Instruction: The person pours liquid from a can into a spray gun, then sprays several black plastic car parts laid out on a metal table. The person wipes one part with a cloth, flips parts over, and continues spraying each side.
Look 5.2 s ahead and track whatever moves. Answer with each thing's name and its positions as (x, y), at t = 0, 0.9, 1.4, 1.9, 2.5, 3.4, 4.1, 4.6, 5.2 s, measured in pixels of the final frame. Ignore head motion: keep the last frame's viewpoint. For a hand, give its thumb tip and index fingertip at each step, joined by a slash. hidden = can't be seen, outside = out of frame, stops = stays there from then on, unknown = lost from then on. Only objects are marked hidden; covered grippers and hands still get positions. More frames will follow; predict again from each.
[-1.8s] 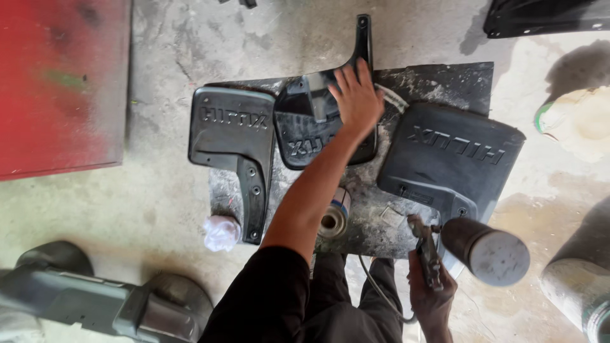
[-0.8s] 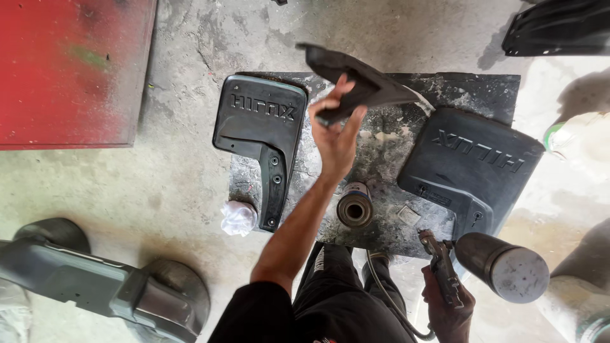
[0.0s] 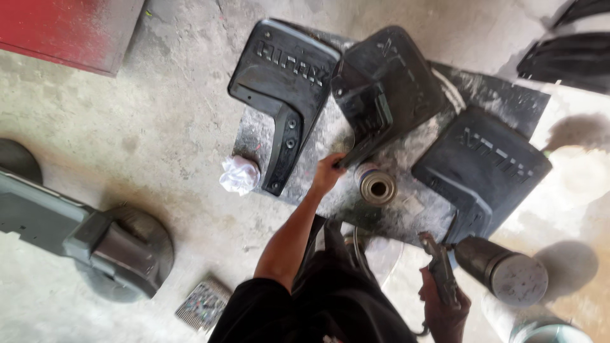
black Hilux mud flap: (283, 86) (283, 86) (283, 86) (283, 86) (286, 70) (279, 77) (293, 81) stops
black Hilux mud flap with deep molded bracket: (386, 91) (388, 105) (389, 94) (392, 104) stops
open metal can with blue and white label: (375, 184) (382, 224) stops
crumpled white cloth: (239, 175) (239, 175) (239, 175) (239, 175) (239, 175) (239, 175) (239, 175) (244, 179) (243, 188)
metal spray gun with paint cup: (462, 265) (458, 273) (462, 275) (466, 273) (468, 258) (488, 256) (484, 261) (478, 263) (475, 266)
long grey air hose: (415, 333) (407, 328) (364, 264) hidden hidden hidden hidden hidden hidden
left hand: (347, 167)/(349, 151) (367, 238)/(380, 206) (371, 171)/(357, 155) (362, 174)/(348, 157) (289, 162)/(276, 131) (255, 150)/(229, 124) (265, 158)/(240, 119) (259, 180)/(221, 158) (245, 182)/(241, 181)
right hand: (423, 276)/(425, 271) (420, 277)/(422, 271) (423, 282)/(436, 266) (425, 278)/(439, 260) (431, 263)/(445, 245) (452, 257)/(465, 235) (447, 253)/(452, 241) (442, 258)/(446, 251) (440, 267)/(446, 259)

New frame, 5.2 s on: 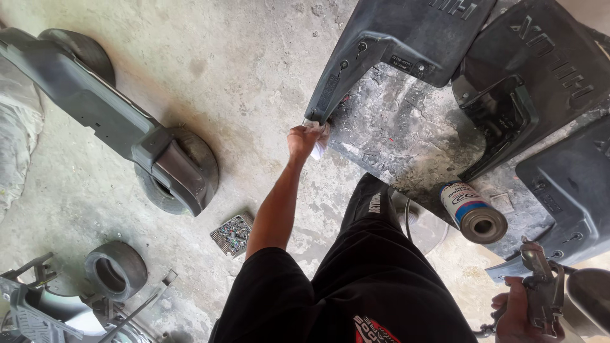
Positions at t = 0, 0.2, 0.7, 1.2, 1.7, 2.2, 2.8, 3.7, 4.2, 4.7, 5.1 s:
black Hilux mud flap: (415, 30) (415, 30) (415, 30) (415, 30) (415, 30) (415, 30) (405, 25) stops
black Hilux mud flap with deep molded bracket: (527, 81) (527, 81) (527, 81) (532, 80) (525, 94) (531, 86) (531, 86) (523, 92) (511, 93) stops
black Hilux mud flap: (572, 191) (572, 191) (572, 191) (572, 191) (572, 191) (572, 191) (572, 191) (572, 191) (572, 191) (576, 188) (589, 191)
crumpled white cloth: (317, 137) (315, 159) (377, 146) (377, 152) stops
metal spray gun with paint cup: (560, 286) (552, 288) (571, 291) (574, 233) (567, 265) (573, 250) (586, 248) (582, 281) (577, 310) (530, 337) outside
long grey air hose: hidden hidden (427, 295) (467, 272) (459, 284) (446, 274) (452, 286) (462, 306) (455, 300) (439, 300) (445, 300)
left hand: (319, 131)/(313, 129) (322, 154)/(318, 153) (403, 161)/(404, 138) (512, 123)/(524, 99) (458, 107)/(449, 118) (439, 113)/(436, 117) (403, 68)/(402, 76) (452, 105)/(449, 110) (488, 162)/(487, 155) (525, 230)/(540, 227) (552, 226)/(562, 223)
right hand: (516, 275)/(523, 268) (508, 283)/(521, 271) (514, 280)/(510, 279) (526, 233)/(523, 234) (520, 256)/(523, 252) (525, 247)/(520, 247) (539, 214)/(532, 215) (533, 272)/(528, 269) (526, 292)/(521, 288) (495, 319)/(493, 310) (497, 326)/(491, 319)

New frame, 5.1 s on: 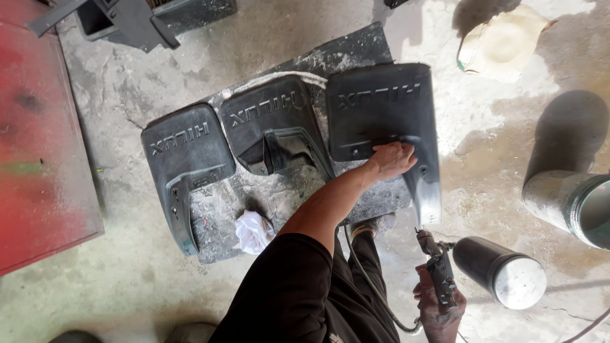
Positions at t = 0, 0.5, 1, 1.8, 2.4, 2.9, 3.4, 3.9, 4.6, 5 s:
black Hilux mud flap: (383, 124) (382, 111) (380, 111) (374, 115) stops
metal spray gun with paint cup: (456, 265) (464, 267) (469, 270) (605, 239) (484, 194) (446, 74) (299, 79) (205, 185) (140, 280) (93, 149)
long grey air hose: (376, 291) (384, 298) (388, 296) (480, 308) (485, 268) (485, 232) (494, 196) (477, 187) (435, 177) (434, 154)
left hand: (403, 157)/(405, 149) (402, 145)/(405, 137) (397, 143)/(403, 129) (430, 294)/(446, 282) (439, 266)/(437, 251) (439, 249)/(433, 239) (473, 227)/(467, 231) (522, 203)/(523, 212) (508, 174)/(501, 181) (496, 164)/(487, 169)
right hand: (423, 272)/(420, 269) (429, 275)/(426, 274) (436, 280)/(432, 277) (562, 256)/(553, 257) (494, 224)/(487, 212) (458, 116)/(462, 114) (326, 104)/(334, 102) (227, 199)/(235, 193) (165, 278)/(172, 271) (119, 162)/(128, 159)

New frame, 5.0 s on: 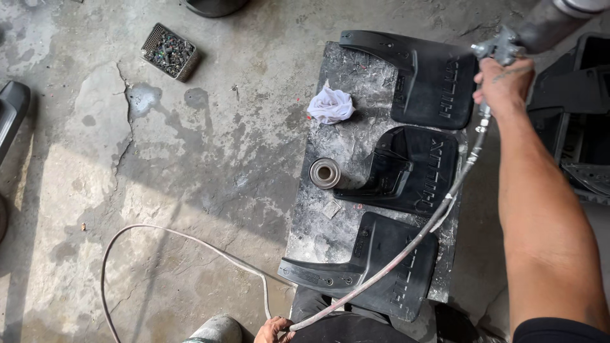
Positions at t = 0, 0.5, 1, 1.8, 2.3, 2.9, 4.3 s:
metal spray gun with paint cup: (513, 43) (482, 47) (522, 83) (515, 127) (469, 140) (553, 195) (519, 276)
long grey air hose: (343, 300) (344, 312) (349, 326) outside outside (327, 341) (309, 333)
left hand: (300, 329)/(298, 321) (297, 339)/(294, 329) (294, 340)/(293, 328) (286, 342)/(286, 332) (283, 342)/(283, 333) (285, 334)/(287, 325) (279, 320)/(281, 311)
right hand: (485, 56)/(481, 64) (453, 61)/(452, 71) (491, 95)/(490, 102) (485, 140)/(481, 145) (445, 157)/(443, 160) (512, 202)/(507, 207) (482, 281)/(477, 284)

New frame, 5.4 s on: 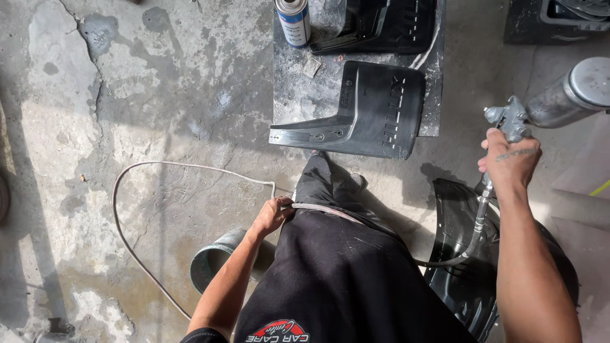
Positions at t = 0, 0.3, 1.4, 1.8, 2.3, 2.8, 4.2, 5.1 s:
metal spray gun with paint cup: (526, 114) (408, 110) (369, 159) (471, 196) (287, 174) (467, 233) (473, 201) (532, 63)
long grey air hose: (324, 209) (322, 219) (287, 235) (283, 237) (269, 240) (279, 238) (356, 228) (455, 156)
left hand: (294, 210)/(294, 201) (292, 217)/(291, 208) (265, 225)/(267, 218) (262, 227)/(264, 219) (254, 230)/(257, 223) (258, 225)/(260, 219) (328, 225)/(324, 221) (436, 187)/(436, 183)
right hand: (487, 128)/(483, 136) (394, 137)/(393, 136) (358, 184)/(358, 185) (438, 203)/(435, 211) (281, 200)/(286, 195) (436, 234)/(433, 240) (468, 220)/(467, 204) (537, 85)/(528, 71)

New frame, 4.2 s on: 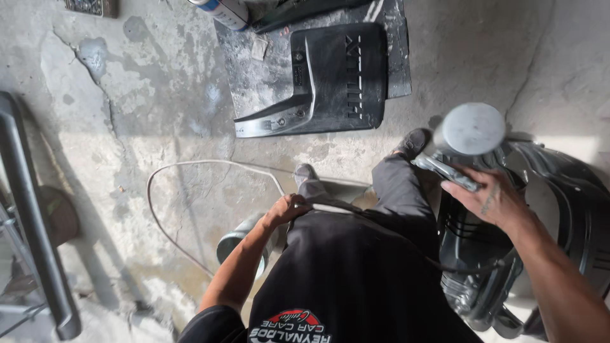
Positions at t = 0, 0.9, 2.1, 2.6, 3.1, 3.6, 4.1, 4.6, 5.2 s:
metal spray gun with paint cup: (453, 162) outside outside outside outside outside outside hidden hidden
long grey air hose: (334, 209) (428, 112) outside outside outside outside outside outside outside
left hand: (312, 207)/(310, 203) (418, 149)/(419, 144) (501, 44)/(493, 51) (507, 10)/(495, 15) outside outside outside outside outside
right hand: (447, 185)/(448, 165) (511, 2)/outside outside outside outside outside outside unknown

